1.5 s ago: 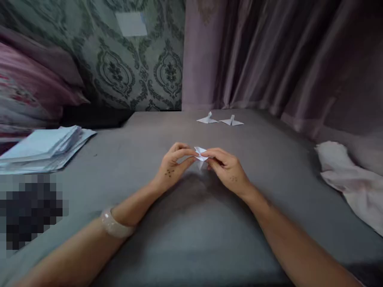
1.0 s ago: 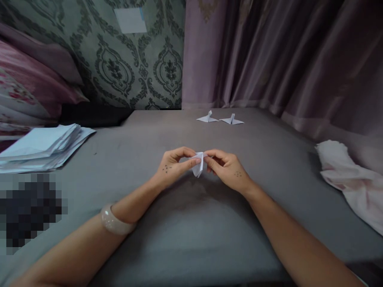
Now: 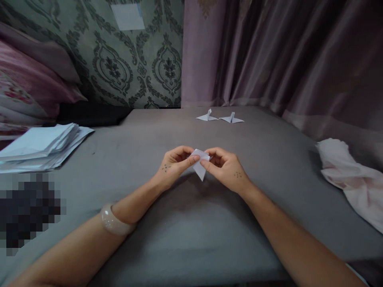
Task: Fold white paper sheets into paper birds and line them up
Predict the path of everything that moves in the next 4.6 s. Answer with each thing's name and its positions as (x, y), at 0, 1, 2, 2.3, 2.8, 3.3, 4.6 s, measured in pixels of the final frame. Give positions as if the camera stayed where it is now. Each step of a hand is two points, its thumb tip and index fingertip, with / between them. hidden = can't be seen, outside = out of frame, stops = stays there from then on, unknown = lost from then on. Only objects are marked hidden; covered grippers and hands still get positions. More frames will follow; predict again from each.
partly folded white paper bird: (200, 163) (205, 158) (202, 149) (198, 149) (201, 151) (201, 151) (200, 165)
right hand: (201, 162)/(202, 158) (209, 162)/(207, 143) (215, 150)/(213, 151) (209, 154)/(211, 151) (205, 158)/(208, 153) (206, 160)/(202, 157) (200, 159)/(207, 152)

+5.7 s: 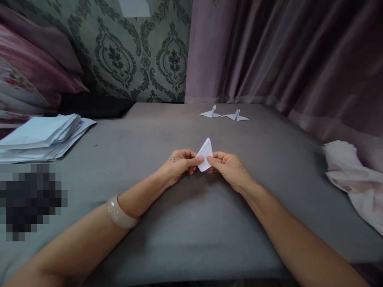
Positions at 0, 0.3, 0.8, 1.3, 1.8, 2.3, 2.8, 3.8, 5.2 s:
partly folded white paper bird: (205, 155) (206, 152) (211, 160) (206, 158) (199, 157) (195, 160) (195, 160) (197, 156) (197, 156)
left hand: (207, 159)/(200, 162) (209, 162)/(202, 162) (209, 168)/(202, 171) (205, 159)/(201, 161) (190, 154)/(199, 148) (186, 158)/(194, 152) (189, 158)/(193, 155) (192, 152)/(193, 155) (191, 153)/(189, 156)
right hand: (204, 157)/(202, 159) (208, 152)/(206, 156) (210, 151)/(210, 153) (208, 152)/(204, 151) (208, 159)/(198, 155) (207, 163)/(196, 155) (202, 161)/(197, 155) (203, 154)/(201, 148) (202, 153)/(203, 149)

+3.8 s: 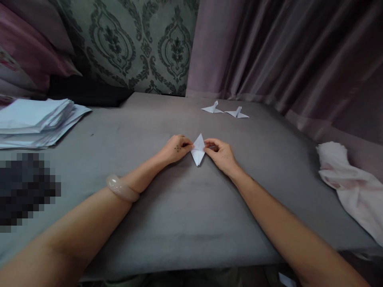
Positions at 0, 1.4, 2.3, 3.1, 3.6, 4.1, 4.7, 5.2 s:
partly folded white paper bird: (199, 151) (198, 150) (198, 151) (197, 152) (198, 152) (203, 147) (204, 141) (206, 144)
left hand: (194, 146)/(194, 149) (192, 147)/(190, 150) (193, 147)/(196, 150) (186, 152)/(193, 157) (189, 150)/(196, 147) (197, 143)/(197, 146) (201, 142)/(199, 143) (205, 144)/(200, 134)
right hand: (205, 149)/(203, 142) (203, 147)/(205, 144) (204, 149)/(201, 144) (213, 155)/(203, 148) (213, 157)/(202, 143) (204, 159)/(202, 138) (209, 142)/(214, 134) (210, 142)/(215, 132)

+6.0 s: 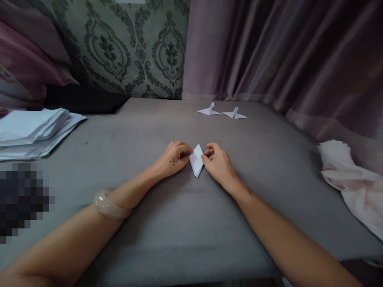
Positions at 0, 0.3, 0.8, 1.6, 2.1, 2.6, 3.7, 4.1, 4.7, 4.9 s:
partly folded white paper bird: (197, 160) (197, 160) (198, 159) (198, 160) (198, 157) (197, 158) (197, 160) (196, 159) (200, 159) (203, 155)
left hand: (186, 158)/(194, 154) (187, 160)/(195, 157) (192, 156)/(192, 158) (193, 155)/(191, 158) (192, 154)/(190, 158) (193, 155)/(189, 158) (192, 155)/(190, 157) (192, 155)/(189, 156) (195, 156)/(192, 157) (197, 151)/(195, 152)

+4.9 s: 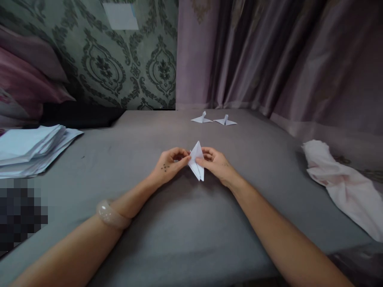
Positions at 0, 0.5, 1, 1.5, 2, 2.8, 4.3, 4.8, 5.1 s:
partly folded white paper bird: (197, 161) (198, 158) (197, 156) (192, 150) (193, 153) (197, 153) (193, 161) (195, 168) (195, 169)
left hand: (191, 157)/(189, 159) (194, 158)/(190, 146) (195, 157)/(193, 156) (188, 151)/(187, 149) (193, 155)/(193, 150) (189, 152)/(193, 150) (196, 159)/(194, 153) (199, 165)/(201, 161) (200, 166)/(201, 162)
right hand: (196, 159)/(198, 150) (198, 153)/(203, 142) (198, 154)/(203, 144) (205, 154)/(207, 141) (201, 153)/(206, 141) (203, 151)/(203, 145) (195, 157)/(203, 146) (195, 157)/(189, 156) (197, 156)/(189, 154)

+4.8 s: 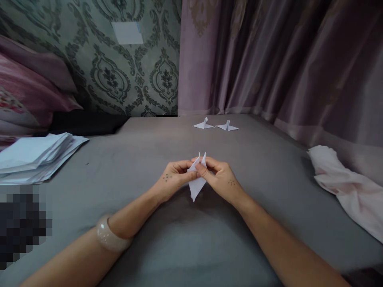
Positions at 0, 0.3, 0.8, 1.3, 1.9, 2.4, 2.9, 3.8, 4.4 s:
partly folded white paper bird: (197, 176) (197, 177) (196, 177) (196, 177) (197, 177) (191, 164) (196, 166) (185, 165) (187, 166)
left hand: (201, 173)/(203, 169) (201, 174)/(202, 169) (202, 173)/(199, 174) (202, 173)/(202, 175) (201, 171)/(200, 174) (191, 156)/(196, 160) (200, 168)/(199, 166) (193, 159)/(192, 163) (188, 153)/(192, 163)
right hand: (196, 165)/(191, 164) (199, 164)/(190, 161) (199, 164)/(192, 160) (203, 160)/(195, 163) (213, 149)/(204, 155) (199, 160)/(195, 165) (203, 162)/(202, 164) (191, 172)/(193, 177) (187, 174)/(190, 184)

